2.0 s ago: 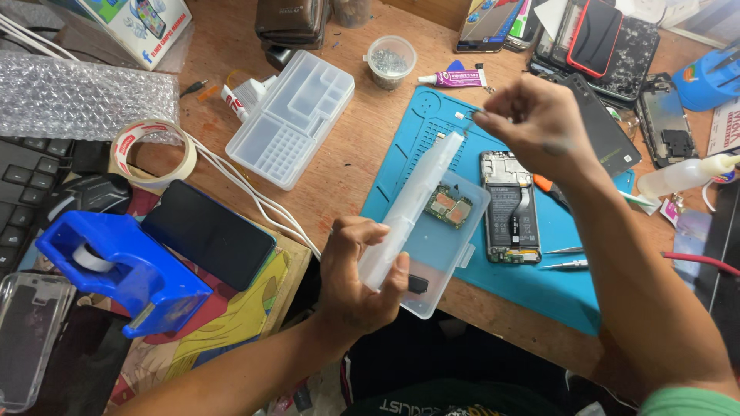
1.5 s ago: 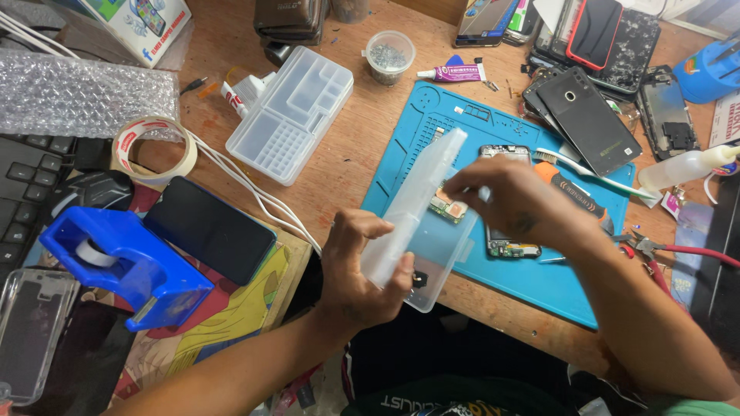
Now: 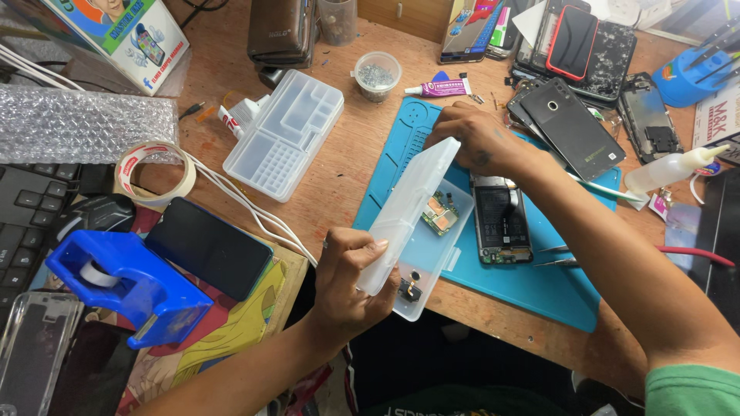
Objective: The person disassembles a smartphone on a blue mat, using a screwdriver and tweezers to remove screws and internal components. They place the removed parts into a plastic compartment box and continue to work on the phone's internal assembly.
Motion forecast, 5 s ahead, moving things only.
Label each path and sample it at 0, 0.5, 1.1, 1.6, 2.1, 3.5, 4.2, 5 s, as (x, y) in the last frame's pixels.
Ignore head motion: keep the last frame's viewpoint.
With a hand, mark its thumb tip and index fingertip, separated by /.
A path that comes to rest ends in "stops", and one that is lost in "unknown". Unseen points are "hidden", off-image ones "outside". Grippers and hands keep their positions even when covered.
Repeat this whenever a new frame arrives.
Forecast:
clear plastic compartment box with hinged lid: (419, 228) (423, 233) (421, 231) (409, 223) (402, 220) (418, 218) (414, 218) (407, 218)
orange and black flex ribbon cable: hidden (400, 184) (406, 162) (507, 133) (414, 237) (405, 229) (401, 234) (396, 239)
left hand: (398, 265)/(384, 246) (400, 261)/(384, 246) (393, 251)/(382, 232) (374, 221)/(364, 205) (369, 229)/(369, 199) (380, 241)/(367, 214) (378, 239)/(366, 216) (371, 231)/(362, 216)
right hand: (459, 154)/(426, 148) (446, 156)/(435, 144) (455, 154)/(441, 144) (536, 142)/(535, 134) (436, 224)/(438, 224) (423, 115)/(426, 108) (420, 107)/(424, 103) (455, 205)/(456, 202)

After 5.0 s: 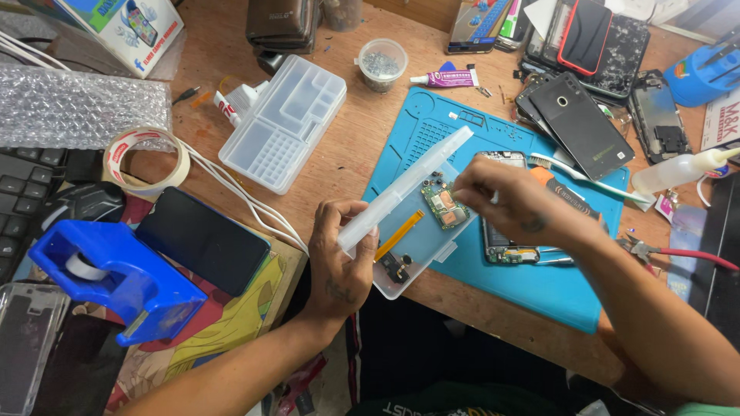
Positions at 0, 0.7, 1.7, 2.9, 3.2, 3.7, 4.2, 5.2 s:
left hand: (373, 226)/(364, 210) (375, 230)/(365, 210) (406, 252)/(376, 220) (402, 248)/(374, 220) (402, 248)/(373, 219) (379, 247)/(368, 216) (361, 212)/(352, 207) (368, 217)/(355, 208)
right hand: (459, 202)/(460, 198) (479, 202)/(471, 195) (427, 111)/(423, 106) (441, 90)/(444, 86) (442, 91)/(445, 85) (496, 170)/(501, 166) (470, 212)/(469, 206) (474, 127)/(475, 120)

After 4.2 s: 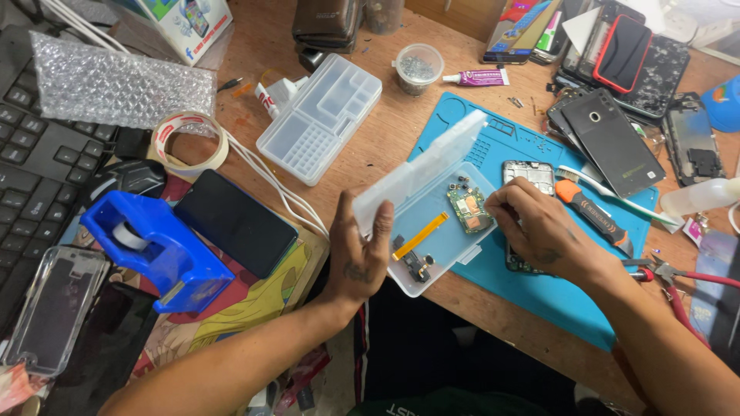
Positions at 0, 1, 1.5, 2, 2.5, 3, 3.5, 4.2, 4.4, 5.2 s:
clear plastic compartment box with hinged lid: (430, 210) (438, 213) (435, 213) (425, 208) (431, 206) (433, 195) (433, 199) stops
orange and black flex ribbon cable: (421, 236) (420, 239) (418, 237) (419, 233) (422, 230) (424, 220) (425, 224) stops
right hand: (494, 215)/(493, 208) (503, 133)/(504, 125) (520, 128)/(527, 131) (468, 222)/(464, 210) (562, 150)/(565, 141) (551, 149)/(554, 146) (553, 144)/(559, 144) (506, 186)/(494, 178) (546, 153)/(536, 145) (545, 149)/(551, 142)

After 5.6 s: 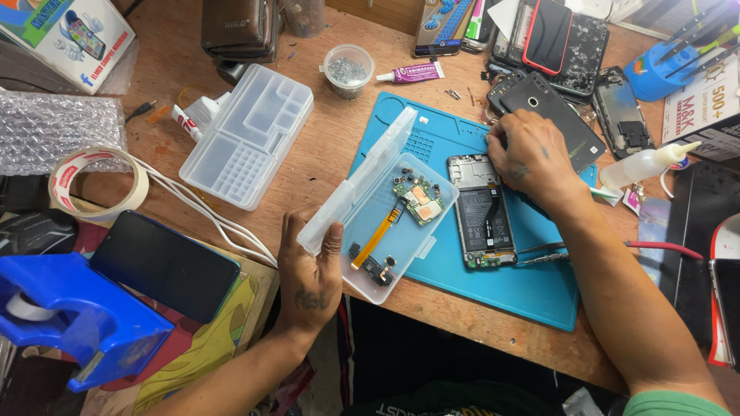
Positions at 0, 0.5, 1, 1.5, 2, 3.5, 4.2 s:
right hand: (488, 138)/(497, 137) (492, 138)/(502, 137) (447, 182)/(449, 177) (443, 182)/(443, 176) (491, 138)/(491, 125) (443, 192)/(445, 187) (459, 165)/(444, 159)

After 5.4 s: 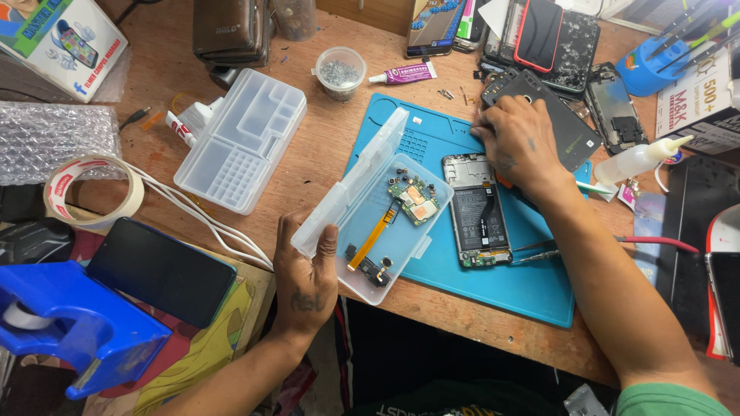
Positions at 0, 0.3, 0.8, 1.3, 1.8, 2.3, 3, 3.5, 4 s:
right hand: (473, 131)/(482, 127) (483, 134)/(489, 135) (456, 165)/(459, 164) (448, 183)/(432, 181) (474, 140)/(474, 127) (464, 133)/(468, 131) (452, 165)/(455, 161) (446, 173)/(431, 170) (462, 130)/(461, 121)

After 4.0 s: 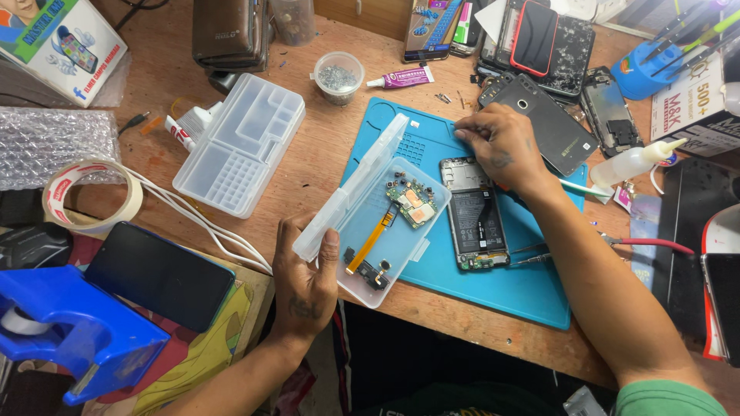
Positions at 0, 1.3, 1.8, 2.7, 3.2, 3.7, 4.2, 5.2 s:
clear plastic compartment box with hinged lid: (373, 215) (371, 214) (376, 219) (394, 228) (369, 213) (390, 220) stops
orange and black flex ribbon cable: (370, 242) (371, 240) (370, 241) (363, 233) (359, 229) (379, 227) (365, 229) (365, 229)
orange and black handled pry tool: (523, 199) (523, 199) (523, 199) (528, 195) (538, 204) stops
left hand: (332, 232)/(328, 220) (332, 232)/(327, 220) (345, 245)/(326, 219) (381, 277)/(366, 251) (330, 216)/(313, 199) (350, 242)/(307, 216) (452, 312)/(461, 287) (475, 277)/(453, 216)
right hand: (459, 135)/(458, 126) (425, 194)/(433, 188) (513, 166)/(510, 155) (521, 198)/(527, 176) (540, 212)/(545, 195) (536, 218)/(546, 193) (519, 252)/(522, 229) (546, 251)/(546, 234)

